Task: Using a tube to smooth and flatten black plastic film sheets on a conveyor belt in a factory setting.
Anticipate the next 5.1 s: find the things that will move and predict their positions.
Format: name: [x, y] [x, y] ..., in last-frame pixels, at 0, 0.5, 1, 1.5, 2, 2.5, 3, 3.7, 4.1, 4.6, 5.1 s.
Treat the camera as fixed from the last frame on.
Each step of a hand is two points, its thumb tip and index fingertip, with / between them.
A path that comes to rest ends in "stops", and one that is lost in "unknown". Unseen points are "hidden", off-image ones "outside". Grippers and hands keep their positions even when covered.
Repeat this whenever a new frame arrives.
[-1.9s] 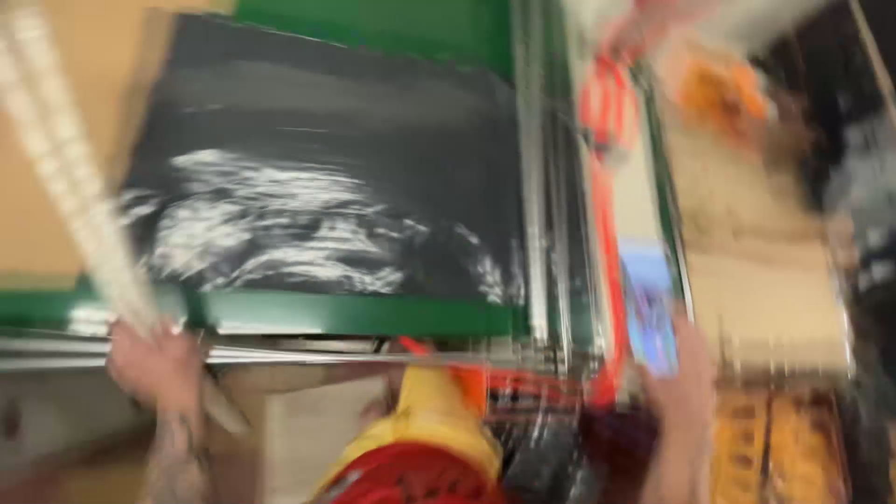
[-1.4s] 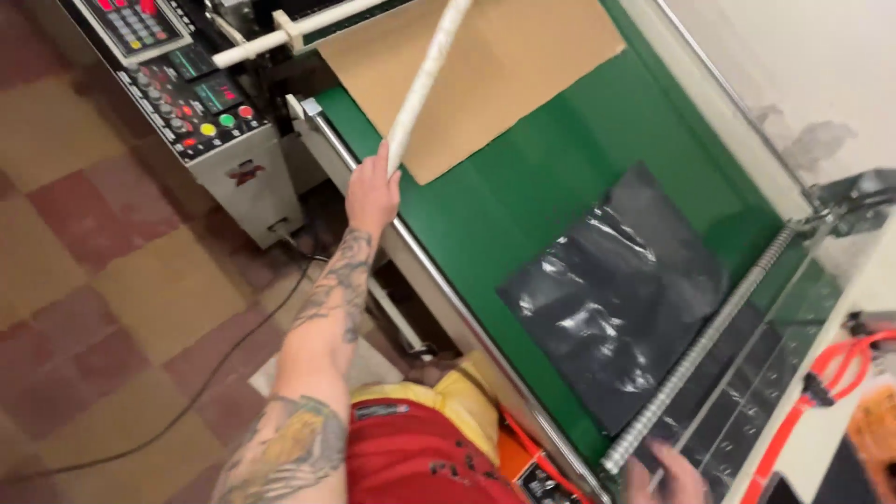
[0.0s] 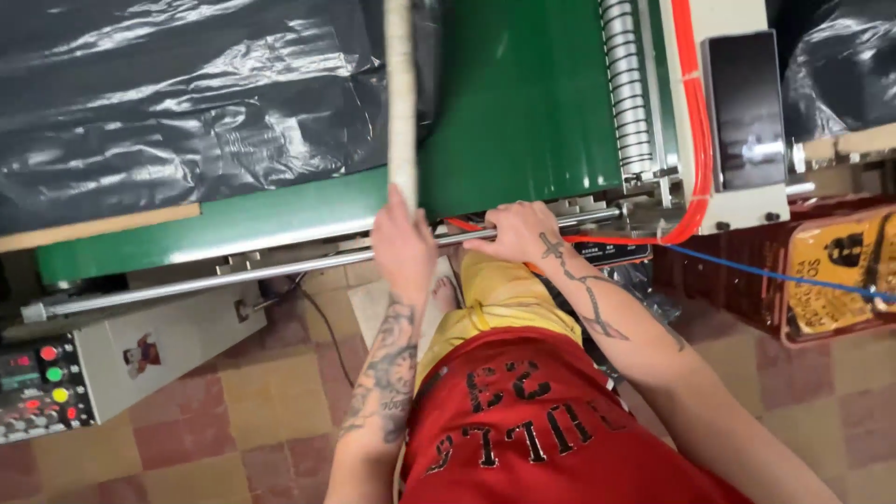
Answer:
long white tube: [402, 119] [453, 88] [292, 65] outside outside [393, 100] [187, 186] [18, 211] [319, 191] [452, 106] [127, 230]
black plastic film sheets: [196, 98] [225, 47] [265, 37] [265, 37] [265, 37] [266, 59] [310, 135] [325, 77] [316, 48] [341, 54] [372, 99]
left hand: [417, 213]/[390, 187] [442, 216]/[416, 181] [325, 236]/[292, 215] [151, 259]/[101, 258] [151, 263]/[90, 270] [382, 227]/[364, 206] [229, 246]/[185, 229] [137, 266]/[89, 274] [341, 232]/[322, 222] [406, 231]/[391, 197] [196, 263]/[146, 267]
right hand: [468, 247]/[494, 231] [467, 251]/[493, 232] [473, 245]/[502, 236] [477, 245]/[505, 239] [470, 251]/[506, 244] [466, 254]/[496, 240] [496, 168]/[527, 136] [505, 154]/[541, 126] [495, 153]/[512, 126] [483, 167]/[489, 162] [479, 181]/[494, 156]

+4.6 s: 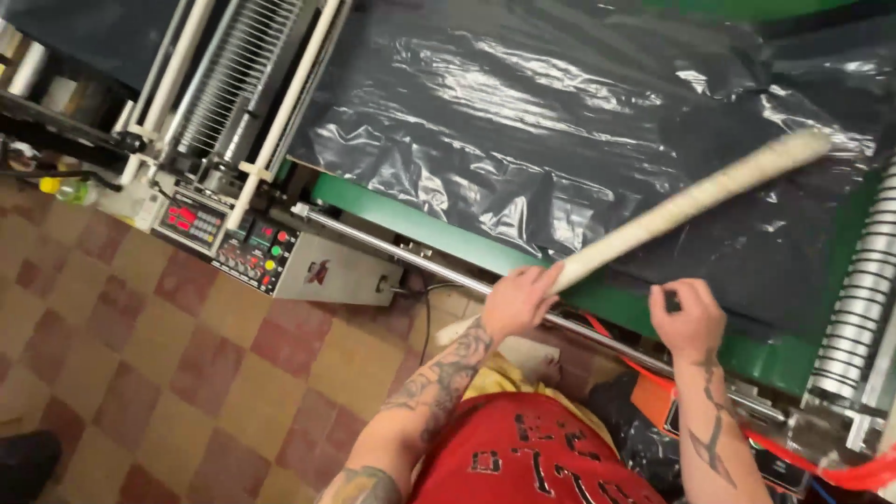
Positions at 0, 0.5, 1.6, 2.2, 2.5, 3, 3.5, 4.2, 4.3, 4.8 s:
long white tube: [658, 221] [377, 182] [687, 227] [427, 120] [349, 139] [560, 164] [561, 159] [360, 143] [361, 128] [574, 170]
black plastic film sheets: [588, 140] [587, 182] [531, 116] [582, 134] [565, 138] [534, 113] [558, 141] [564, 133] [583, 148] [528, 111]
left hand: [553, 295]/[559, 261] [397, 226]/[370, 210] [586, 307]/[591, 272] [432, 229]/[411, 207] [395, 217]/[365, 206] [510, 268]/[501, 237] [496, 259]/[489, 231] [402, 217]/[375, 207] [402, 211]/[378, 206] [501, 264]/[495, 235]
right hand: [655, 284]/[663, 284] [642, 295]/[670, 282] [644, 293]/[667, 279] [626, 292]/[661, 270] [630, 292]/[662, 277] [640, 290]/[657, 273] [644, 290]/[663, 291] [647, 293]/[669, 286] [645, 296]/[663, 286] [648, 289]/[657, 277]

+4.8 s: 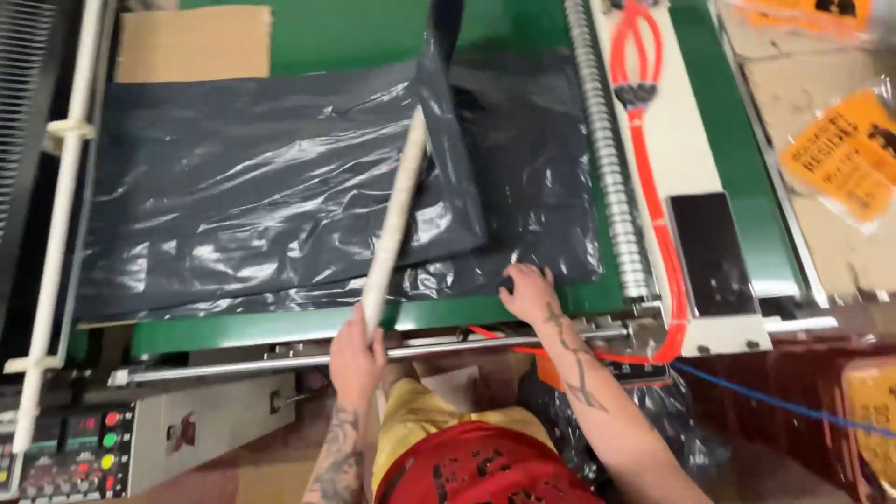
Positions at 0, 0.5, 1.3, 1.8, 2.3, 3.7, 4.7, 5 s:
long white tube: [396, 224] [214, 237] [168, 263] [467, 228] [269, 226] [510, 263] [147, 282] [342, 231]
black plastic film sheets: [336, 189] [384, 207] [389, 203] [344, 191] [377, 198] [369, 208] [375, 197] [337, 199]
left hand: [373, 334]/[355, 310] [253, 335]/[223, 322] [233, 335]/[199, 335] [434, 331]/[419, 304] [297, 334]/[268, 321] [480, 330]/[469, 302] [233, 334]/[196, 339] [358, 326]/[332, 311]
right hand: [504, 292]/[506, 279] [495, 295]/[506, 283] [499, 293]/[511, 281] [496, 292]/[501, 291] [496, 294]/[511, 278] [507, 274]/[518, 283] [496, 291]/[505, 280] [496, 288]/[503, 282]

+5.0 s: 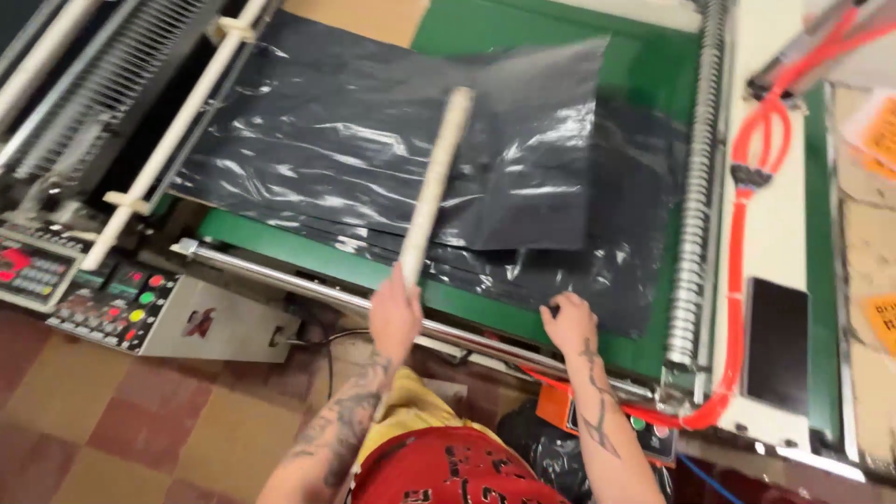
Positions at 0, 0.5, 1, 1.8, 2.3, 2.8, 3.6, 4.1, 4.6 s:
long white tube: [433, 196] [559, 250] [346, 164] [464, 229] [571, 257] [403, 168] [299, 166] stops
black plastic film sheets: [434, 168] [455, 183] [448, 191] [438, 155] [446, 156] [463, 194] [528, 205] stops
left hand: [412, 286]/[395, 264] [490, 323]/[490, 290] [357, 268]/[334, 250] [441, 300]/[428, 273] [490, 329]/[493, 294] [379, 277]/[360, 252] [313, 263]/[286, 246] [310, 264]/[289, 252] [307, 258]/[284, 244]
right hand: [543, 306]/[550, 303] [538, 318]/[544, 291] [550, 303]/[568, 296] [546, 309]/[554, 300] [550, 302]/[560, 300] [550, 304]/[569, 297] [523, 333]/[544, 366] [521, 336]/[540, 364] [533, 336]/[557, 372]

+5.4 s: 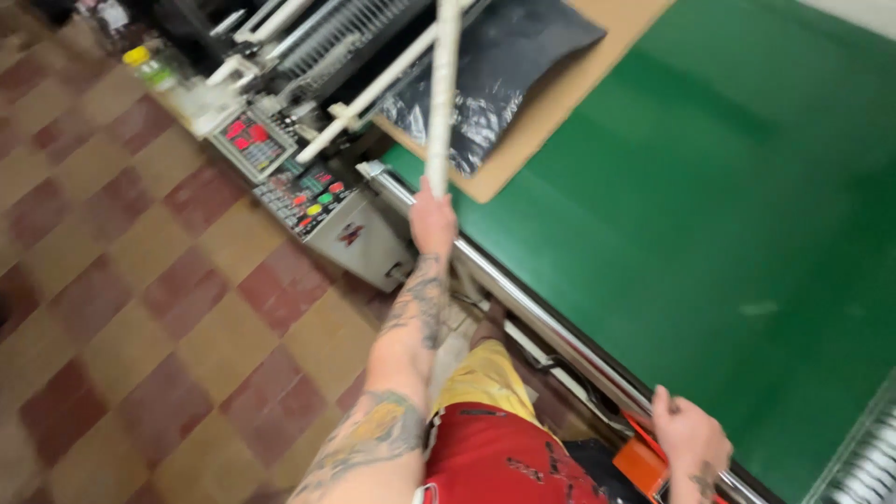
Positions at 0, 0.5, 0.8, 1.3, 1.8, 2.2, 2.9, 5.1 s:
long white tube: [442, 105] [657, 231] [716, 309] [634, 196] [512, 147] [424, 111] [531, 200] [709, 291]
black plastic film sheets: [483, 77] [608, 137] [611, 150] [624, 154] [624, 154] [624, 154] [603, 148] [681, 182]
left hand: [447, 195]/[425, 177] [565, 300]/[568, 270] [606, 347]/[617, 314] [560, 295]/[551, 273] unknown
right hand: [664, 388]/[663, 427] [650, 383]/[658, 415] [646, 385]/[653, 413] [659, 384]/[654, 427] [659, 383]/[650, 419] [649, 382]/[656, 422] [646, 377]/[644, 406] [657, 380]/[646, 415]

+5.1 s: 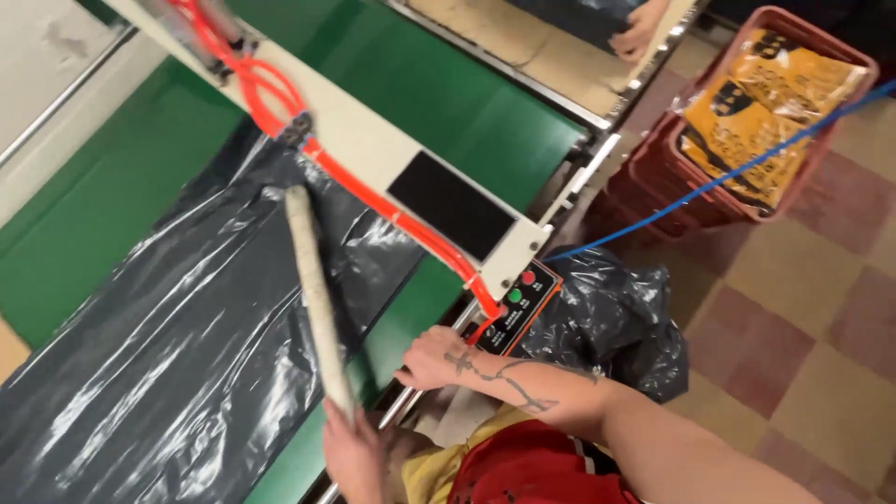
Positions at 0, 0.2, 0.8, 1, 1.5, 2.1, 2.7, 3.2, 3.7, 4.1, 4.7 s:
long white tube: [318, 308] [262, 341] [281, 331] [290, 326] [309, 316] [140, 488] outside [317, 327] [161, 408] outside [233, 475]
black plastic film sheets: [196, 343] [209, 325] [222, 322] [184, 371] [175, 374] [174, 371] [181, 370] [177, 380] [216, 357] [211, 366] [173, 377]
left hand: [361, 411]/[324, 400] [318, 450]/[285, 439] unknown
right hand: [393, 373]/[429, 374] [392, 371]/[432, 373] [379, 354]/[373, 327] [377, 355]/[367, 330] [377, 349]/[370, 323] [361, 337]/[362, 319] [374, 343]/[368, 317] [382, 337]/[374, 312] [370, 321]/[378, 313] [377, 338]/[373, 312] [378, 339]/[372, 318]

